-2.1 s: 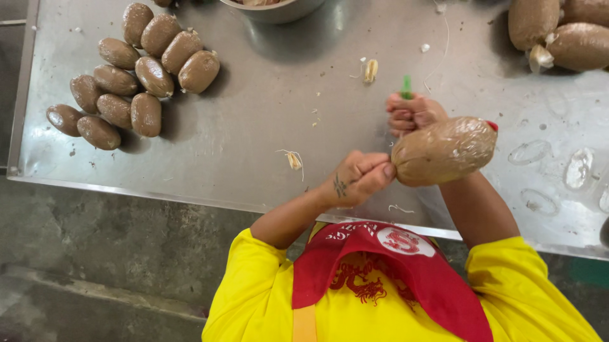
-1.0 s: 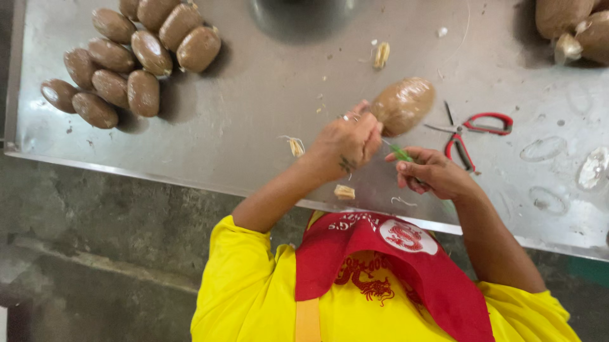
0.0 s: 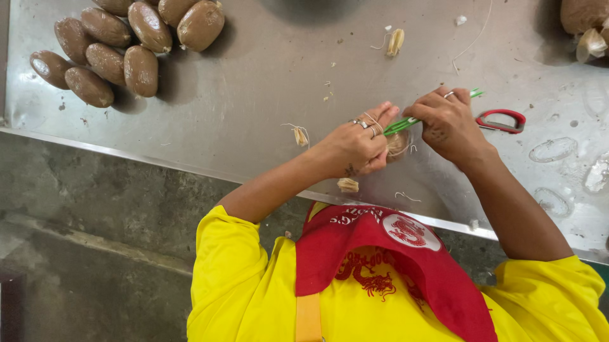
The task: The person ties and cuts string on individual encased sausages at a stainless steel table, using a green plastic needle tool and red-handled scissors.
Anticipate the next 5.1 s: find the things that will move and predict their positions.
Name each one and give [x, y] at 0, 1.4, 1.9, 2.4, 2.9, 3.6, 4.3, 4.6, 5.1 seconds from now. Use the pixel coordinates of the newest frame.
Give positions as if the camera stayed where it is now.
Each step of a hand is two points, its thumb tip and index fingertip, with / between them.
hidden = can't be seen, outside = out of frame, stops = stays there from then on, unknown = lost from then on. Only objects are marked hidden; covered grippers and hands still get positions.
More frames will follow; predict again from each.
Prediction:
brown encased sausage: [396, 143] [390, 122] [375, 121] [358, 99] [380, 139] [389, 145] [394, 123] [392, 127] [394, 130]
green plastic needle tool: [428, 111] [514, 114] [527, 162] [536, 196] [411, 110] [382, 111] [419, 113] [448, 105] [457, 159]
left hand: [379, 151]/[370, 145] [374, 140]/[366, 138] [356, 128]/[353, 138] [350, 122]/[342, 126] [368, 142]/[358, 133] [379, 149]/[371, 143] [375, 138]/[372, 131] [376, 139]/[371, 133] [374, 144]/[368, 138]
right hand: [426, 119]/[408, 118] [464, 110]/[442, 95] [530, 174]/[535, 170] [530, 192]/[515, 181] [393, 126]/[380, 111] [377, 113]/[383, 108] [440, 92]/[431, 85] [481, 76]/[468, 79] [439, 167]/[443, 163]

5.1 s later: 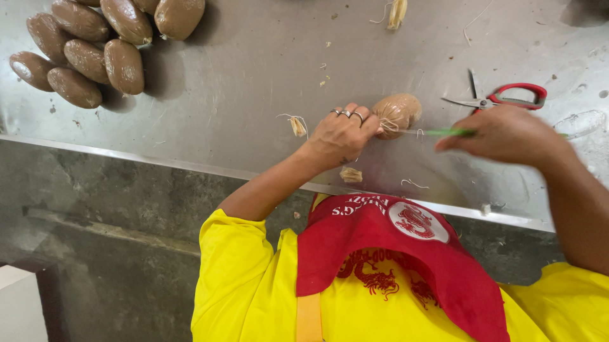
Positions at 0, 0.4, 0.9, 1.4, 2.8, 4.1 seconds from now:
brown encased sausage: [397, 114] [407, 112] [410, 90] [410, 90] [429, 93] [61, 5]
green plastic needle tool: [471, 133] [543, 103] [419, 174] [414, 152] stops
red-handled scissors: [493, 102] [493, 102] [493, 102] [490, 113] [387, 135] [513, 145]
left hand: [375, 130]/[369, 124] [373, 122]/[375, 119] [348, 108]/[344, 90] [379, 121]/[379, 124] [383, 114]/[384, 110] [141, 43]/[100, 41]
right hand: [449, 148]/[454, 142] [507, 114]/[516, 117] [445, 172]/[444, 153] [491, 129]/[512, 107] [392, 138]/[400, 161] [495, 148]/[522, 136]

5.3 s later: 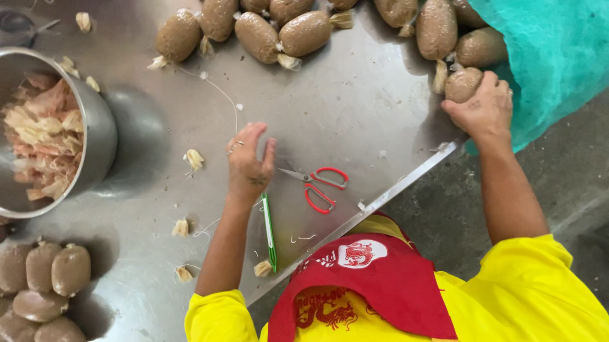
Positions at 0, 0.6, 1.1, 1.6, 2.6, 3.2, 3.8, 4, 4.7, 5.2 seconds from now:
brown encased sausage: [463, 85] [307, 151] [282, 169] [277, 211] [273, 217] [283, 209] [282, 203] [278, 198] [255, 202] [258, 224]
red-handled scissors: [315, 182] [315, 182] [315, 182] [315, 182] [349, 169] [283, 228] [280, 227] [281, 226] [284, 221] [280, 216]
left hand: [271, 143]/[263, 129] [277, 181]/[279, 168] [292, 202]/[297, 198] [290, 243]/[249, 199] [283, 222]/[271, 196] [303, 221]/[265, 200] [297, 219]/[262, 195] [291, 215]/[258, 190] [283, 211]/[238, 194] [276, 236]/[233, 221]
right hand: [444, 102]/[484, 74] [309, 152]/[300, 135] [275, 182]/[275, 157] [283, 230]/[277, 193] [369, 171]/[367, 152] [312, 219]/[321, 197] [321, 206]/[329, 204] [326, 201]/[333, 200] [332, 189]/[341, 177] [339, 183]/[346, 169]

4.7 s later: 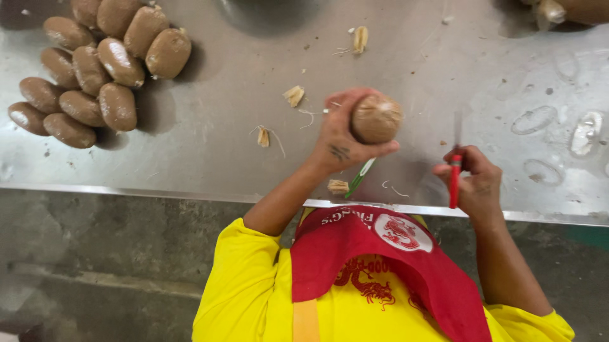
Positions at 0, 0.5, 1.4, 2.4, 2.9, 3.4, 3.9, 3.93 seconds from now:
brown encased sausage: [375, 119] [333, 138] [379, 167] [369, 121] [373, 126] [370, 126] [381, 136] [380, 136]
green plastic needle tool: [364, 171] [364, 171] [364, 171] [358, 130] [383, 104] [414, 98] [412, 98] [413, 109]
red-handled scissors: [457, 161] [438, 152] [460, 139] stops
left hand: [389, 148]/[370, 98] [337, 161]/[316, 118] [346, 185]/[342, 167] [352, 144]/[358, 157] [360, 152]/[371, 161] [345, 148]/[351, 161] [360, 164]/[350, 155] [360, 164]/[350, 158]
right hand: [434, 165]/[448, 161] [433, 164]/[451, 157] [410, 152]/[422, 155] [358, 148]/[355, 144] [361, 87]/[361, 89] [418, 84]/[413, 75] [408, 124]/[410, 114] [411, 133]/[416, 122]

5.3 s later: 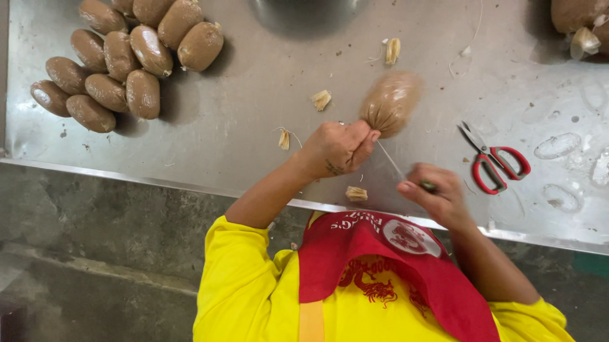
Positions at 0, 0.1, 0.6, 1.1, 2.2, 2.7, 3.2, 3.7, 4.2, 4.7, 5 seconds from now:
brown encased sausage: [390, 104] [378, 133] [367, 79] [382, 84] [371, 122] [383, 143] [385, 144] [388, 133] [385, 137] [374, 116] [358, 93]
green plastic needle tool: [427, 186] [471, 166] [411, 155] [421, 166] [397, 206] [407, 133] [400, 129] [460, 94] [477, 154] [489, 196] [494, 216]
left hand: [373, 139]/[364, 140] [375, 163]/[376, 156] [356, 95]/[359, 113] [367, 102]/[369, 125] [360, 135]/[348, 137] [370, 151]/[363, 148] [373, 152]/[372, 145] [378, 154]/[375, 150] [364, 154]/[363, 150] [345, 118]/[346, 134] [345, 114]/[346, 130]
right hand: [406, 183]/[412, 181] [427, 175]/[438, 172] [397, 154]/[390, 154] [409, 150]/[407, 144] [440, 217]/[427, 197] [427, 133]/[425, 128] [418, 129]/[414, 124] [454, 99]/[444, 98] [429, 154]/[430, 150] [488, 202]/[481, 196] [481, 236]/[473, 239]

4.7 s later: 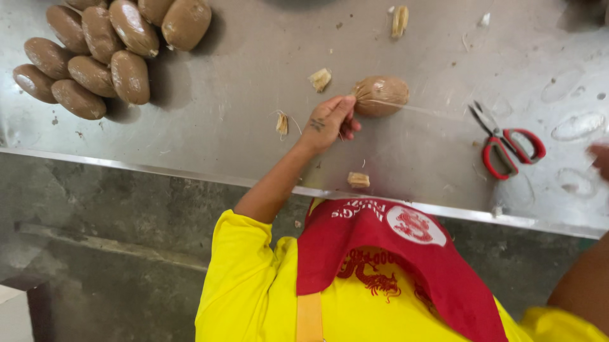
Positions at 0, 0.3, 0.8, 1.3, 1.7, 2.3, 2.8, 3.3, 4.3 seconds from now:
brown encased sausage: [381, 96] [363, 72] [386, 146] [394, 142] [397, 119] [401, 120] [400, 114] [397, 102] [406, 117]
green plastic needle tool: [503, 180] [508, 200] [408, 110] [457, 98] [521, 103] [481, 147] [584, 147] [528, 127] [436, 178]
red-handled scissors: [501, 140] [501, 140] [501, 140] [501, 140] [501, 140] [501, 140] [501, 140] [501, 140] [494, 151]
left hand: [350, 99]/[351, 116] [350, 95]/[351, 112] [371, 146]/[359, 142] [379, 145]/[369, 145] [379, 134]/[371, 131] [382, 140]/[375, 137] [375, 130]/[361, 132] [363, 122]/[355, 124] [383, 143]/[382, 147]
right hand: [502, 187]/[494, 181] [492, 221]/[483, 224] [406, 116]/[397, 111] [477, 92]/[451, 81] [545, 86]/[528, 95] [438, 166]/[434, 157] [509, 151]/[514, 147] [514, 122]/[523, 135] [505, 180]/[522, 164]

